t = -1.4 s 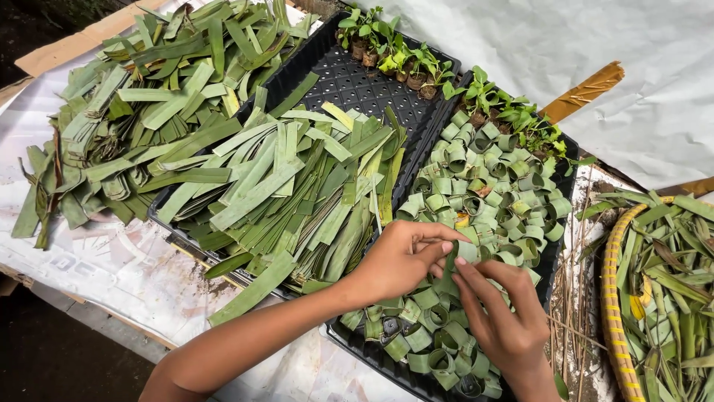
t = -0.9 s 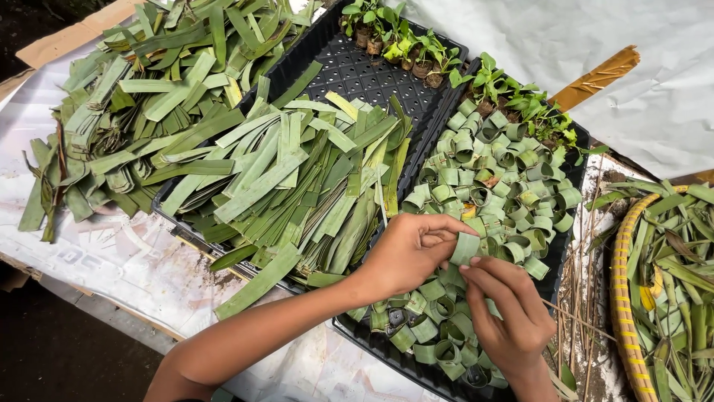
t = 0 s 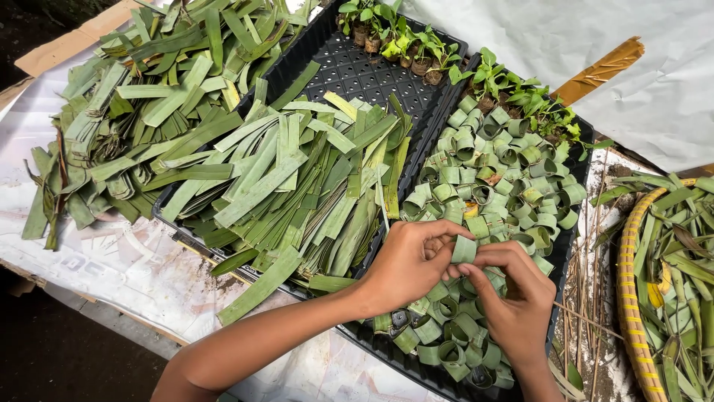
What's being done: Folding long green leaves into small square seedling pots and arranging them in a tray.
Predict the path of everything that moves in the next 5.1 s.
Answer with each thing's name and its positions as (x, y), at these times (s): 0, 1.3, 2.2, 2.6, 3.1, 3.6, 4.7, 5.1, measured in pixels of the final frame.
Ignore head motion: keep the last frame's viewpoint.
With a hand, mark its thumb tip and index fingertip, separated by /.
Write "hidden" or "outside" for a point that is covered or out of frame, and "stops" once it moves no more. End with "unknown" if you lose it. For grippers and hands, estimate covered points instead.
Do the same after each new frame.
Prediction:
green leaf strip rolled into a pot: (464, 250) (471, 241) (476, 266) (480, 248) (474, 256) (475, 253) (471, 253) (470, 256)
left hand: (454, 249)/(474, 241) (468, 247)/(468, 243) (471, 264)/(474, 265) (468, 248)/(478, 246) (472, 252)/(475, 252) (470, 250)/(475, 252) (456, 248)/(474, 245) (469, 261)/(472, 261)
right hand: (463, 267)/(471, 262) (496, 271)/(488, 264) (489, 274)/(478, 275) (489, 264)/(488, 258) (485, 269)/(481, 266) (490, 274)/(484, 267) (484, 269)/(477, 268) (477, 268)/(473, 277)

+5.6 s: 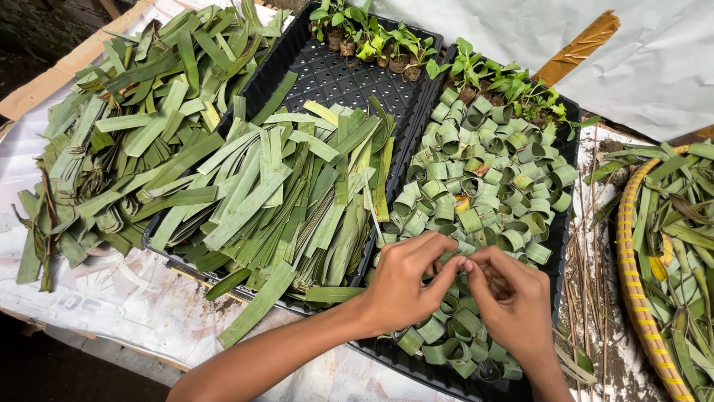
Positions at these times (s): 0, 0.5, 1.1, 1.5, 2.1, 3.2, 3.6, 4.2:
green leaf strip rolled into a pot: (463, 252) (468, 250) (479, 272) (478, 276) (476, 260) (481, 268) (464, 252) (464, 252)
thin brown stick: hidden hidden hidden hidden hidden (555, 311) (587, 291) (593, 293)
left hand: (459, 261)/(458, 254) (464, 258)/(465, 254) (469, 273)/(465, 279) (475, 275)/(472, 280) (470, 263)/(476, 266) (467, 262)/(467, 261) (458, 261)/(462, 237) (428, 254)/(434, 240)
right hand: (466, 266)/(466, 276) (470, 265)/(466, 269) (481, 285)/(486, 288) (491, 291)/(482, 288) (486, 277)/(489, 259) (503, 285)/(502, 287) (516, 288)/(521, 287) (535, 306)/(531, 288)

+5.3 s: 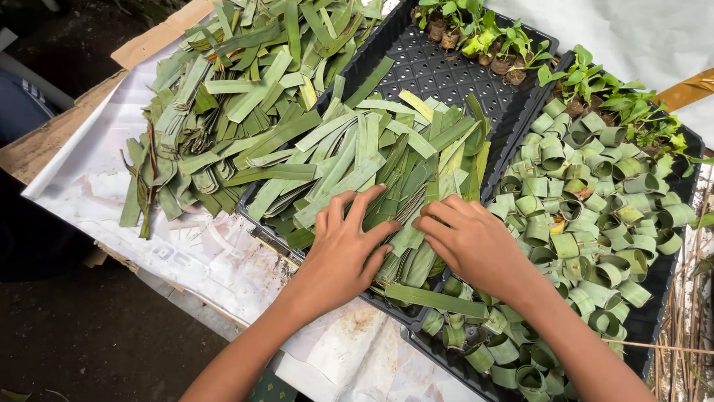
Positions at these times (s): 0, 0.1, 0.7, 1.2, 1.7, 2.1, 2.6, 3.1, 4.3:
green leaf strip rolled into a pot: hidden hidden hidden (432, 264) (582, 289) (612, 315) (602, 300) (599, 278) (603, 289)
thin brown stick: (641, 345) (643, 345) (645, 347) (658, 357) outside outside outside outside outside
left hand: (385, 246)/(395, 229) (384, 245)/(395, 228) (392, 259)/(396, 238) (437, 237)/(436, 242) (552, 291)/(563, 290) (596, 306)/(608, 298) (594, 295)/(599, 289) (579, 265)/(600, 261) (582, 284)/(598, 274)
right hand: (425, 238)/(422, 231) (430, 236)/(425, 230) (426, 259)/(428, 231) (440, 245)/(436, 247) (625, 271)/(642, 262) (658, 302)/(636, 297) (629, 312)/(643, 285) (588, 307)/(597, 291) (613, 312)/(615, 313)

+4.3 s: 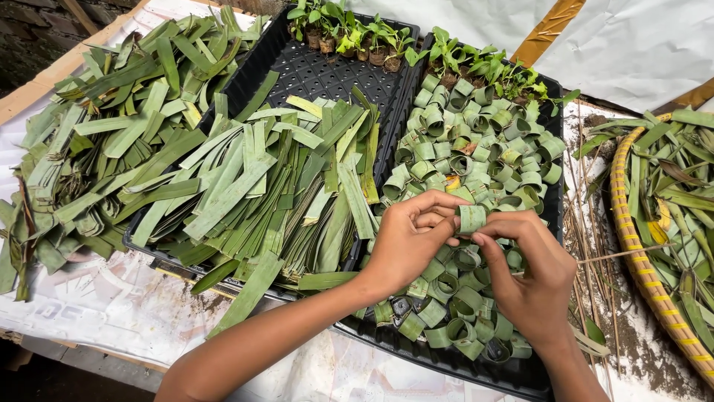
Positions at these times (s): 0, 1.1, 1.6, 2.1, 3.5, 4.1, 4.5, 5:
green leaf strip rolled into a pot: (472, 219) (482, 219) (463, 206) (463, 213) (470, 226) (466, 224) (467, 225) (469, 229)
thin brown stick: (597, 258) (604, 257) (567, 266) hidden hidden hidden hidden hidden
left hand: (460, 221)/(470, 208) (476, 230)/(476, 228) (457, 215)/(458, 212) (457, 221)/(459, 215) (462, 239)/(465, 229) (457, 236)/(458, 225) (458, 237)/(461, 225) (462, 241)/(463, 235)
right hand: (478, 234)/(482, 235) (489, 227)/(491, 232) (531, 268)/(542, 248) (528, 263)/(534, 266) (483, 242)/(475, 241) (487, 249)/(475, 243) (481, 249)/(480, 249) (482, 247)/(479, 247)

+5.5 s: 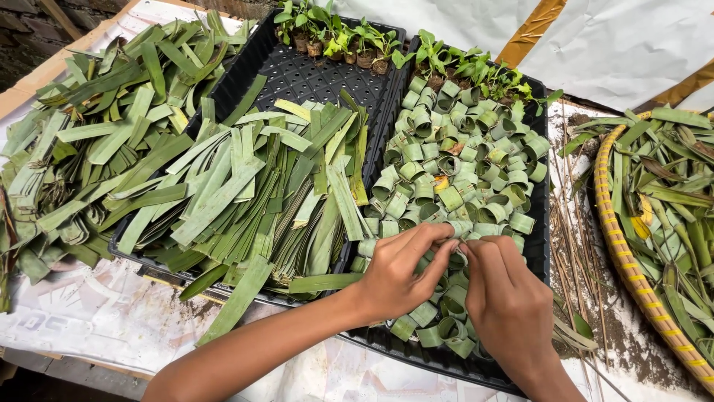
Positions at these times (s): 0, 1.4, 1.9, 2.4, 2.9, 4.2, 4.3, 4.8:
thin brown stick: (563, 341) (560, 333) (558, 306) (564, 303) (564, 295) (572, 278) (572, 279) hidden
left hand: (452, 244)/(455, 235) (449, 244)/(450, 236) (444, 227)/(450, 227) (446, 224)/(451, 226) (446, 221)/(452, 229) (462, 244)/(460, 245) (462, 253)/(454, 242) (470, 257)/(454, 253)
right hand: (468, 249)/(470, 258) (470, 247)/(461, 251) (468, 246)/(464, 247) (469, 243)/(464, 242) (473, 247)/(472, 245) (471, 246)/(468, 249) (471, 248)/(467, 253) (474, 256)/(477, 270)

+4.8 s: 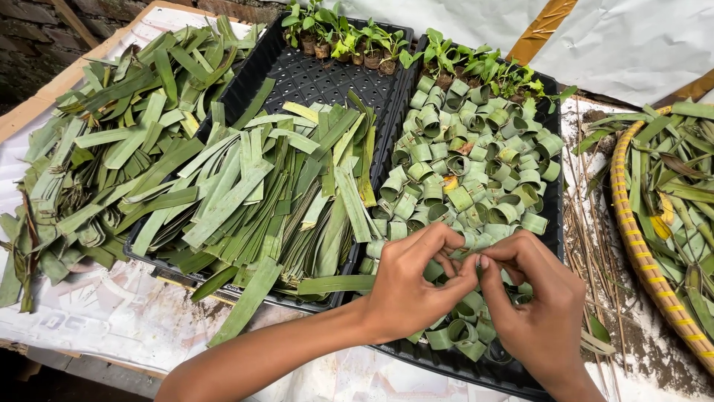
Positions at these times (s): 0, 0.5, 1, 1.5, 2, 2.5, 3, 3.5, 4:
green leaf strip rolled into a pot: (475, 242) (478, 241) (486, 244) (489, 232) (482, 235) (463, 204) (463, 204) hidden hidden
thin brown stick: hidden hidden hidden hidden hidden hidden (545, 244) (520, 249) (494, 255)
left hand: (477, 259)/(462, 254) (477, 259)/(466, 262) (477, 254)/(482, 250) (480, 244)/(487, 239) (471, 240)/(475, 233) (450, 222)/(457, 198) (449, 220)/(461, 211) (453, 232)/(459, 228) (321, 231)/(320, 214)
right hand: (482, 257)/(485, 272) (486, 257)/(484, 265) (502, 260)/(500, 278) (498, 252)/(503, 231) (501, 239)/(500, 241) (539, 211)/(538, 214) (481, 245)/(484, 247) (456, 273)/(469, 264) (390, 241)/(393, 238)

